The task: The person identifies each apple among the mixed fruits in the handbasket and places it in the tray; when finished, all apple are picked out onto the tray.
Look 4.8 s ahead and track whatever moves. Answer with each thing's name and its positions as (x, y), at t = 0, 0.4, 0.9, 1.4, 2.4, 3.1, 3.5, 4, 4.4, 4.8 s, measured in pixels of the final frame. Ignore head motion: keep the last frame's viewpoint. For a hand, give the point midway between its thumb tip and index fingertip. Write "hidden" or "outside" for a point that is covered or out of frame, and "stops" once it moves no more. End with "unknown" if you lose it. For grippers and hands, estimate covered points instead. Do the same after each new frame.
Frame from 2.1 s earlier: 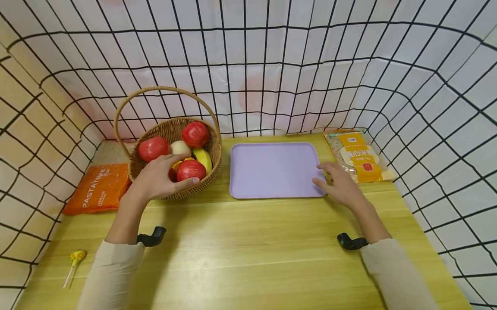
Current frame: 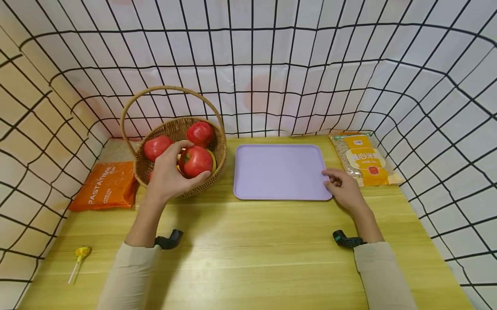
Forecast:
red apple: (196, 162) (203, 156) (232, 154) (258, 154) (266, 150) stops
left hand: (206, 159) (213, 152) (242, 151) (266, 151) (272, 147) (266, 158) (257, 160) (219, 147) (194, 142) (184, 142)

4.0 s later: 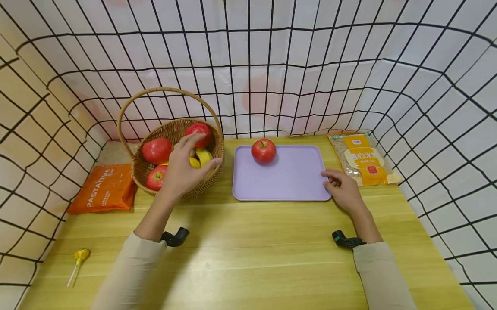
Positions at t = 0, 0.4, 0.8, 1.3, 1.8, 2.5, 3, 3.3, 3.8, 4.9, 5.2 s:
red apple: (157, 151) (157, 151) (157, 151) (162, 149) (162, 148) (164, 149) (167, 149) (169, 148) (187, 149) (274, 152) (289, 152)
left hand: (217, 148) (193, 144) (183, 143) (175, 143) (170, 141) (172, 146) (174, 144) (176, 143) (194, 146) (281, 150) (294, 150)

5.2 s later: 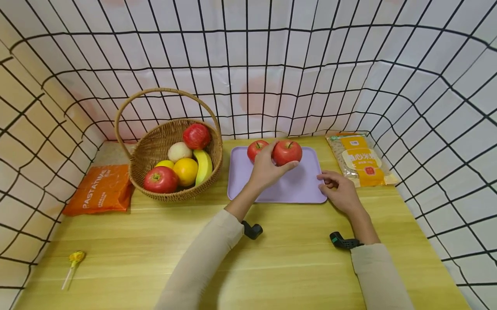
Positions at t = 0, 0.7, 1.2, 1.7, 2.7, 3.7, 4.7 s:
left hand: (293, 151) (296, 153) (296, 153) (287, 164) (212, 137) (198, 129) (200, 130)

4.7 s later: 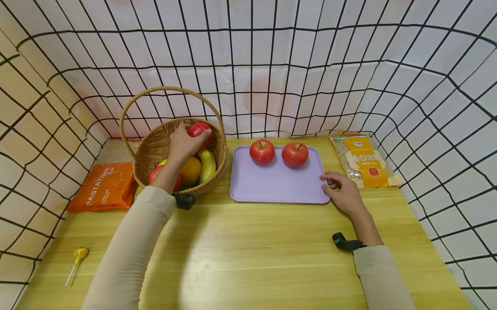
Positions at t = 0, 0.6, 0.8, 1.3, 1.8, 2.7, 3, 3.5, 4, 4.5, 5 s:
red apple: (200, 134) (204, 136) (204, 137) (205, 138) (202, 142) (247, 158) (258, 165) (263, 173) (262, 176) stops
left hand: (203, 129) (206, 131) (209, 134) (210, 134) (209, 138) (254, 156) (266, 162) (270, 170) (268, 174) (267, 174) (263, 175)

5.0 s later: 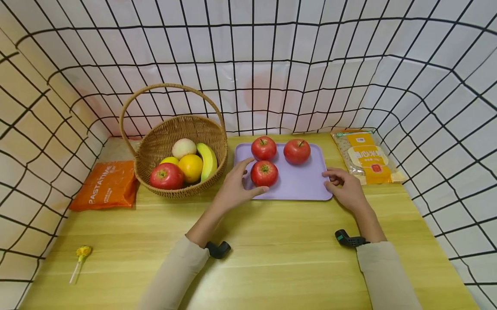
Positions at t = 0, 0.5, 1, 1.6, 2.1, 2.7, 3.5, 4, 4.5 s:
red apple: (167, 177) (167, 177) (167, 177) (167, 175) (167, 175) (167, 174) (170, 169) (173, 163) (193, 159)
left hand: (265, 173) (239, 170) (195, 163) (184, 166) (181, 168) (178, 170) (182, 163) (184, 158) (205, 154)

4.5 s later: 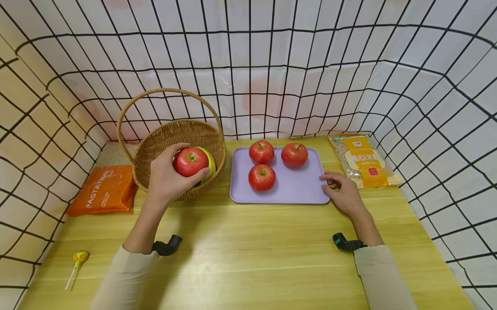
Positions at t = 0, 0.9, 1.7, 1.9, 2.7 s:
red apple: (191, 163) (256, 168) (296, 175) (298, 177) (299, 179)
left hand: (203, 158) (266, 164) (302, 171) (304, 172) (305, 173)

